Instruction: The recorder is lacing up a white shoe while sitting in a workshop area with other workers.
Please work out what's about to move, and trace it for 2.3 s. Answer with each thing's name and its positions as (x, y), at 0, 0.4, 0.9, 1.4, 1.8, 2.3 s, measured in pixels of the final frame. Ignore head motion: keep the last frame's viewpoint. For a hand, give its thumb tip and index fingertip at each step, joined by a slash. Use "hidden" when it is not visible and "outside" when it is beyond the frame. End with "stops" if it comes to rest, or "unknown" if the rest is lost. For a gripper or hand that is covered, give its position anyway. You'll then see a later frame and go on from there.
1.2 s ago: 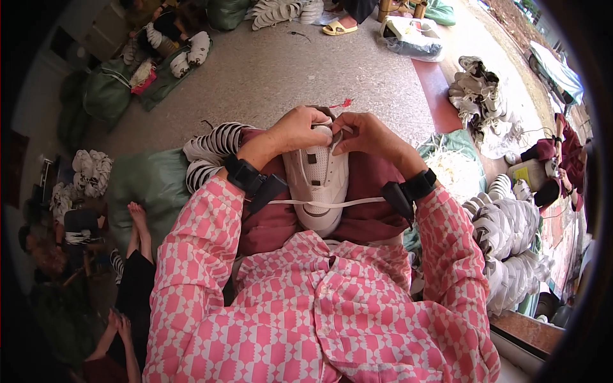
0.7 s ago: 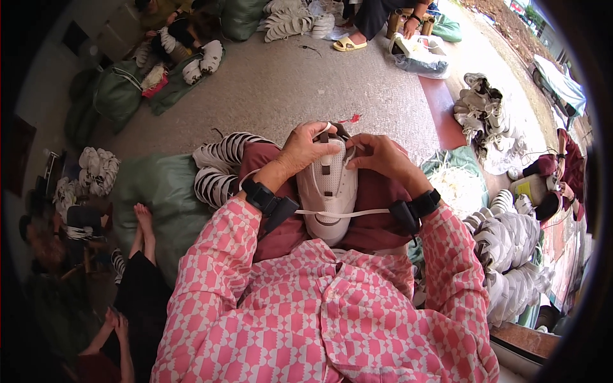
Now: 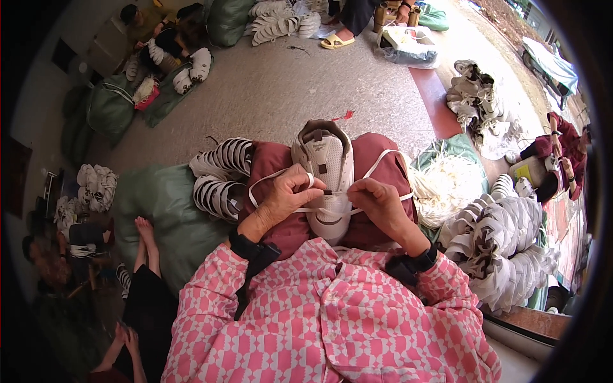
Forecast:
left hand: (320, 195)/(322, 186) (322, 198)/(323, 191) (322, 199)/(323, 191) (321, 200)/(320, 190) (319, 197)/(319, 189) (180, 199)/(175, 200)
right hand: (353, 197)/(352, 193) (347, 204)/(348, 201) (345, 199)/(346, 195) (344, 198)/(343, 191) (341, 202)/(340, 195) (388, 184)/(389, 180)

